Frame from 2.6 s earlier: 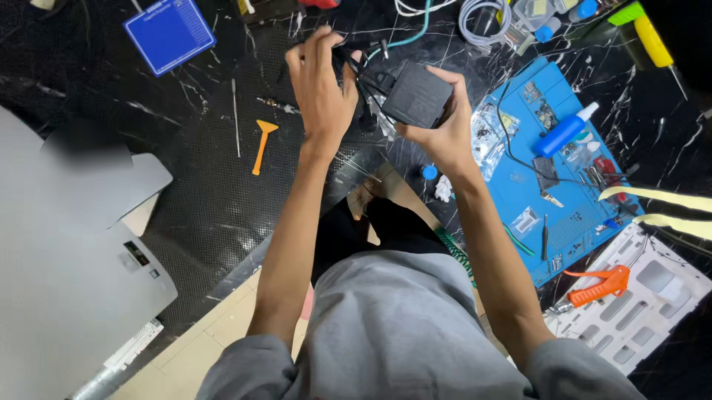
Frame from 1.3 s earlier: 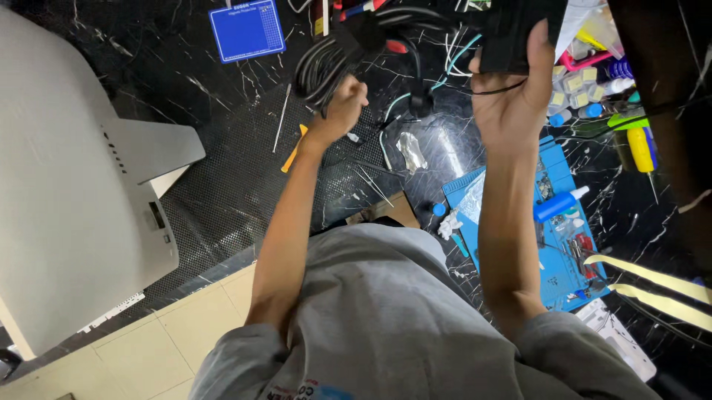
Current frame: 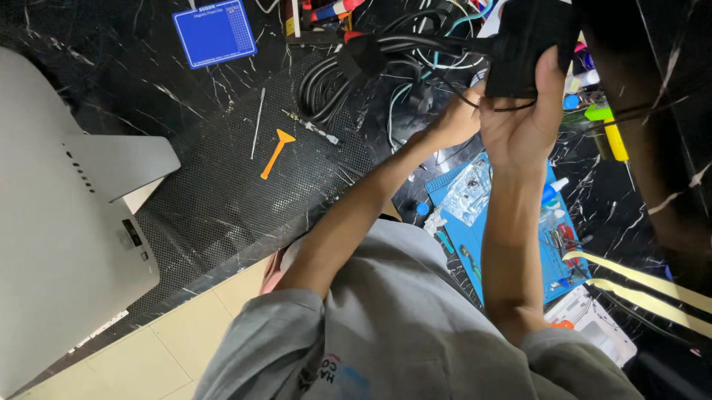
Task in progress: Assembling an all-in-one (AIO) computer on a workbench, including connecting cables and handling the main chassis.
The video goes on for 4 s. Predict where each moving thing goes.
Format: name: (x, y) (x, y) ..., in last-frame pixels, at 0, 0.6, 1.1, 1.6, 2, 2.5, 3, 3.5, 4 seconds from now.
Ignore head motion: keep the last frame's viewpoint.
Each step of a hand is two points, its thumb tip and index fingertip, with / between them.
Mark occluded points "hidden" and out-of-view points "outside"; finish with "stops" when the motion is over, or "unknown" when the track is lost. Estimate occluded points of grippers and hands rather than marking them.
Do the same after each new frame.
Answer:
black power adapter brick: (530, 47) (494, 61) (472, 79) (487, 87) (495, 80) (459, 74) (336, 72) (262, 72) (223, 53)
thick black power cord: (350, 64) (338, 75) (320, 95) (337, 93) (340, 90) (310, 98) (226, 140) (178, 145) (147, 147)
left hand: (481, 108)/(499, 85) (402, 134)/(401, 129) (384, 125)/(397, 109) (373, 117)/(383, 110) (397, 103)/(387, 59) (348, 112)/(359, 94) (134, 135)/(243, 102) (204, 142)/(177, 130) (152, 141)/(145, 119)
right hand: (550, 61)/(521, 34) (502, 69)/(472, 64) (476, 86)/(461, 72) (490, 93)/(474, 78) (500, 87)/(480, 72) (465, 77)/(444, 74) (337, 68)/(315, 30) (259, 74)/(250, 52) (233, 47)/(225, 52)

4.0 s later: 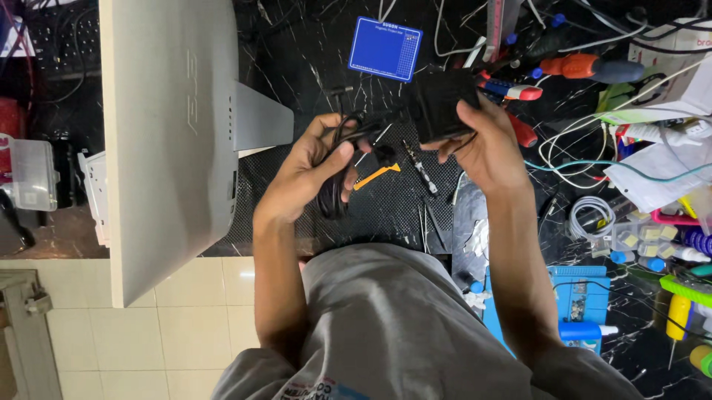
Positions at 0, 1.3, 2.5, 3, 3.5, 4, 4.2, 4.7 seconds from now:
thick black power cord: (340, 150) (342, 137) (333, 137) (339, 131) (332, 136) (330, 133) (326, 134) (329, 144)
left hand: (351, 149)/(351, 125) (330, 120)/(327, 99) (335, 159)/(325, 141) (335, 153)/(328, 146) (330, 147)/(323, 137) (317, 140)/(319, 142) (313, 136)/(315, 140) (310, 131)/(315, 132)
right hand: (458, 106)/(445, 105) (333, 155)/(341, 124) (343, 138)/(347, 133) (343, 145)/(355, 150) (346, 139)/(356, 145) (343, 136)/(358, 150) (327, 133)/(347, 148) (330, 126)/(337, 136)

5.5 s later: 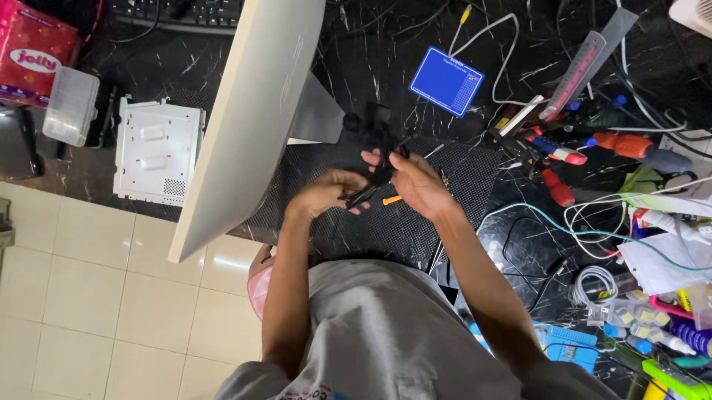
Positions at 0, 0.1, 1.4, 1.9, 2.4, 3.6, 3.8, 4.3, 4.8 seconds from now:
thick black power cord: (378, 172) (378, 172) (378, 158) (374, 151) (375, 158) (361, 162) stops
left hand: (364, 187)/(366, 186) (368, 197)/(372, 195) (378, 212)/(389, 219) (380, 213)/(373, 212) (362, 179)/(355, 158) (351, 151)/(359, 160) (355, 155)/(361, 163) (365, 169)/(366, 166) (362, 166)/(366, 161)
right hand: (387, 158)/(376, 152) (388, 157)/(375, 150) (399, 141)/(384, 132) (390, 138)/(376, 128) (382, 139)/(376, 139) (378, 165)/(377, 154) (376, 166)/(379, 154) (371, 167)/(374, 156) (373, 166)/(373, 163)

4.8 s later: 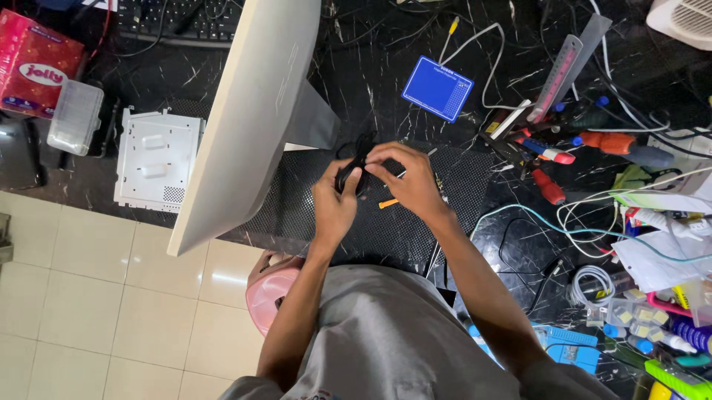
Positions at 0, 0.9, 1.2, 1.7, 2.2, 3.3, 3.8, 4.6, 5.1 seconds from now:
black power adapter brick: hidden hidden hidden hidden hidden (424, 94) outside outside outside
thick black power cord: (356, 164) (352, 148) (362, 153) (353, 161) (350, 156) (359, 164) (463, 106) (450, 119) (464, 111)
left hand: (355, 166)/(359, 161) (340, 145)/(345, 143) (354, 148)/(357, 143) (355, 167)/(363, 157) (342, 164)/(337, 144) (373, 185)/(336, 149) (382, 138)/(359, 123) (413, 158)/(406, 126) (370, 142)/(377, 123)
right hand: (365, 166)/(366, 163) (363, 168)/(364, 170) (365, 168)/(368, 165) (361, 165)/(367, 146) (391, 167)/(391, 221) (392, 121)/(429, 68) (461, 4)/outside outside unknown

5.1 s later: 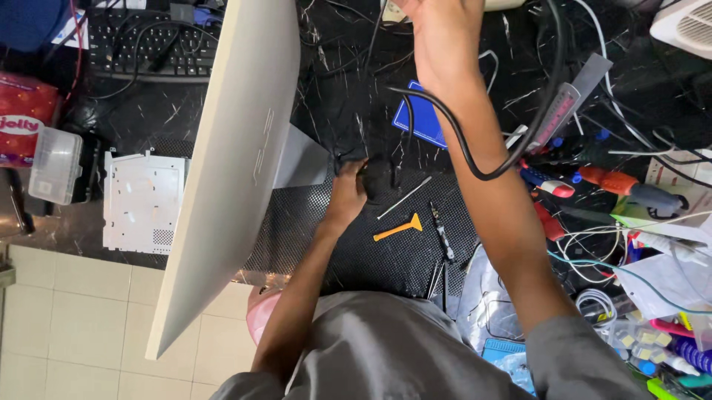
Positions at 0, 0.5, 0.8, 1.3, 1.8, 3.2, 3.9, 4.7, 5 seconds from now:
black power adapter brick: (424, 39) (421, 50) (419, 56) (385, 115) (372, 114) (405, 103) stops
thick black power cord: (462, 144) (471, 151) (454, 180) (369, 131) (369, 63) (400, 69) (431, 90) (427, 95) (431, 97)
left hand: (365, 177)/(371, 157) (356, 166)/(358, 150) (348, 183)/(347, 171) (345, 74)/(367, 45) outside (404, 0)/outside (395, 9)/outside (404, 1)/outside (386, 11)/outside

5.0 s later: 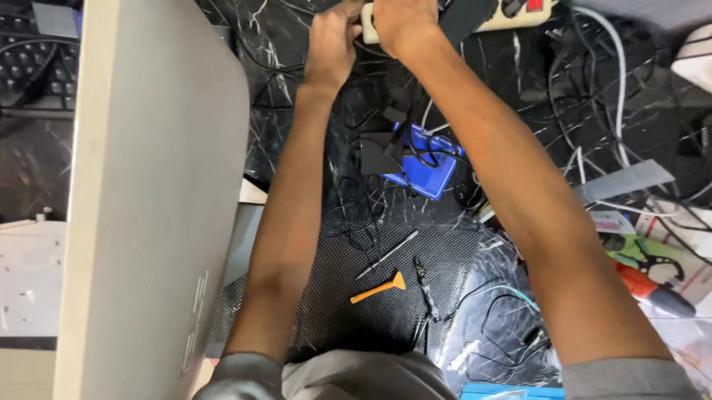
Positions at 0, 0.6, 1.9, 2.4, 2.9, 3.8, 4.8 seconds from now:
thick black power cord: (409, 124) (430, 148) stops
thin black cable with barrel plug: (358, 217) (354, 214) outside (376, 392) (314, 271) (249, 228) (245, 233)
left hand: (357, 37)/(377, 9) (389, 237)/(348, 193) outside (367, 399)/(379, 399) (317, 298)/(316, 294) (280, 279)/(260, 260) (317, 358)/(307, 361)
right hand: (393, 34)/(388, 19) (384, 56)/(397, 5) outside outside (319, 282)/(318, 278) (257, 243)/(251, 242) (257, 242)/(254, 232)

